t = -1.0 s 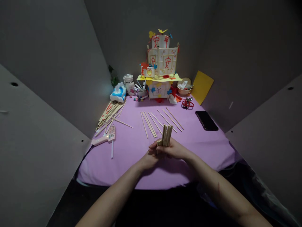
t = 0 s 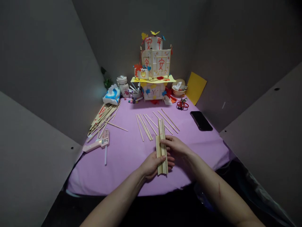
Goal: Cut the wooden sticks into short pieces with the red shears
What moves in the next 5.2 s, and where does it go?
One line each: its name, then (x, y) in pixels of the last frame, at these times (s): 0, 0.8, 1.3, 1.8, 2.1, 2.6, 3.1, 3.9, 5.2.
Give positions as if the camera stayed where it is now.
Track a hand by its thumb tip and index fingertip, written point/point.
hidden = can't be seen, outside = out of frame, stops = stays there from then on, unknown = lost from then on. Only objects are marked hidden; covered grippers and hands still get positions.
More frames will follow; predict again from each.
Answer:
bundle of short wooden sticks: (159, 155) (155, 151) (138, 143) (142, 124) (140, 118) (153, 128) (171, 123) (170, 123) (168, 123)
bunch of long wooden sticks: (163, 145) (184, 124) (181, 118) (189, 120) stops
set of loose wooden sticks: (153, 125) (153, 125) (153, 125) (148, 123) (148, 122) (150, 119) stops
left hand: (168, 156)/(169, 154) (163, 150)/(165, 147) (145, 139)/(146, 136) (149, 122)/(148, 120) (146, 118)/(146, 117) (162, 132)/(165, 135) (171, 129)/(173, 129) (173, 129)/(174, 129) (171, 126)/(174, 125)
right hand: (159, 141)/(159, 144) (181, 122)/(183, 125) (179, 119)/(183, 115) (150, 127)/(150, 125) (151, 123)/(150, 121) (151, 125)/(151, 127) (171, 122)/(170, 123) (170, 121)/(169, 123) unknown

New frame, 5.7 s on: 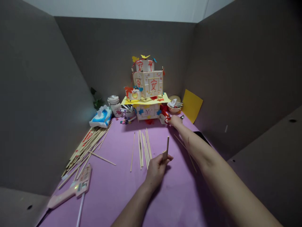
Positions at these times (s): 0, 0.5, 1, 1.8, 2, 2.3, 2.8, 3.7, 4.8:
bundle of short wooden sticks: (165, 157) (164, 156) (163, 152) (164, 153) (163, 153) (163, 153) (166, 151) (162, 180) (162, 178)
red-handled shears: (182, 117) hidden hidden (195, 168) (193, 170) (193, 166) (193, 160) (167, 160) (164, 153)
left hand: (168, 159)/(171, 159) (168, 158)/(171, 157) (168, 158)/(170, 155) (169, 154)/(169, 151) (169, 154)/(169, 151) (169, 154)/(169, 151) (171, 157)/(171, 154) (168, 179)/(167, 175) (170, 185)/(171, 182)

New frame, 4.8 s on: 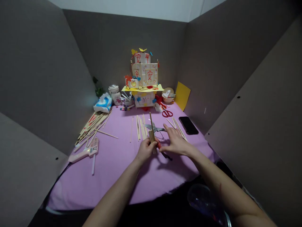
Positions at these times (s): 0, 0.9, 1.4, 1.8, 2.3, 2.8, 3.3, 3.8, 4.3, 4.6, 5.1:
bundle of short wooden sticks: (152, 139) (157, 128) (157, 128) (157, 128) (158, 128) (157, 128) (157, 128) (157, 128) (157, 128) (159, 129) (159, 127)
red-handled shears: (157, 133) (186, 125) (179, 128) (174, 134) (170, 132) (178, 132) (170, 133) (167, 132) (167, 131) (169, 130) (171, 128)
left hand: (158, 142)/(159, 142) (161, 131)/(161, 130) stops
right hand: (160, 148)/(162, 125) (183, 141)/(191, 118) (186, 148)/(188, 122) (184, 153)/(181, 127) (177, 151)/(176, 125) (187, 151)/(187, 125) (180, 151)/(177, 126) (178, 148)/(174, 126) (178, 146)/(175, 125) (181, 144)/(178, 130) (181, 138)/(180, 130)

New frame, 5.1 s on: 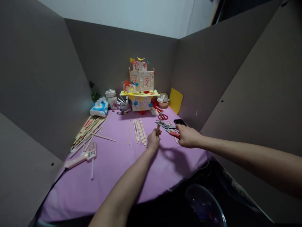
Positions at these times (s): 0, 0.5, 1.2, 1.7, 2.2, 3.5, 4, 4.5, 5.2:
bundle of short wooden sticks: (158, 129) (157, 128) (155, 130) (154, 130) (152, 130) (154, 130) stops
red-handled shears: (170, 129) (171, 126) (166, 126) (160, 127) (154, 122) stops
right hand: (179, 138)/(177, 131) (179, 135)/(177, 130) (168, 135)/(169, 132) (158, 132)/(164, 129) (150, 124)/(157, 121) (160, 130)/(160, 130) (160, 132)/(157, 131) stops

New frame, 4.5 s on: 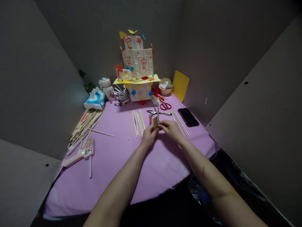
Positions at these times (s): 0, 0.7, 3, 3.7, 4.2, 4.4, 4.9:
red-handled shears: (155, 113) (155, 113) (155, 114) (177, 108) (192, 126) (186, 116) (167, 119)
right hand: (159, 125)/(157, 126) (159, 125)/(157, 125) (149, 123)/(158, 114) (174, 107)/(169, 112) (180, 136)/(183, 122) (173, 125)/(176, 113) (166, 131)/(163, 122)

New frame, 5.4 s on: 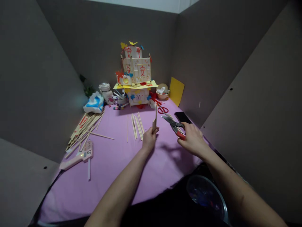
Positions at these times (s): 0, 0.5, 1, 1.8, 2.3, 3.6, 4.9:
red-handled shears: (175, 126) (170, 125) (166, 125) (165, 124) (163, 123) (156, 113) (149, 115)
right hand: (181, 138)/(181, 124) (176, 135)/(176, 123) (173, 135)/(175, 124) (170, 133)/(173, 124) (169, 131)/(172, 122) (155, 119)/(161, 116) (157, 121)/(157, 122)

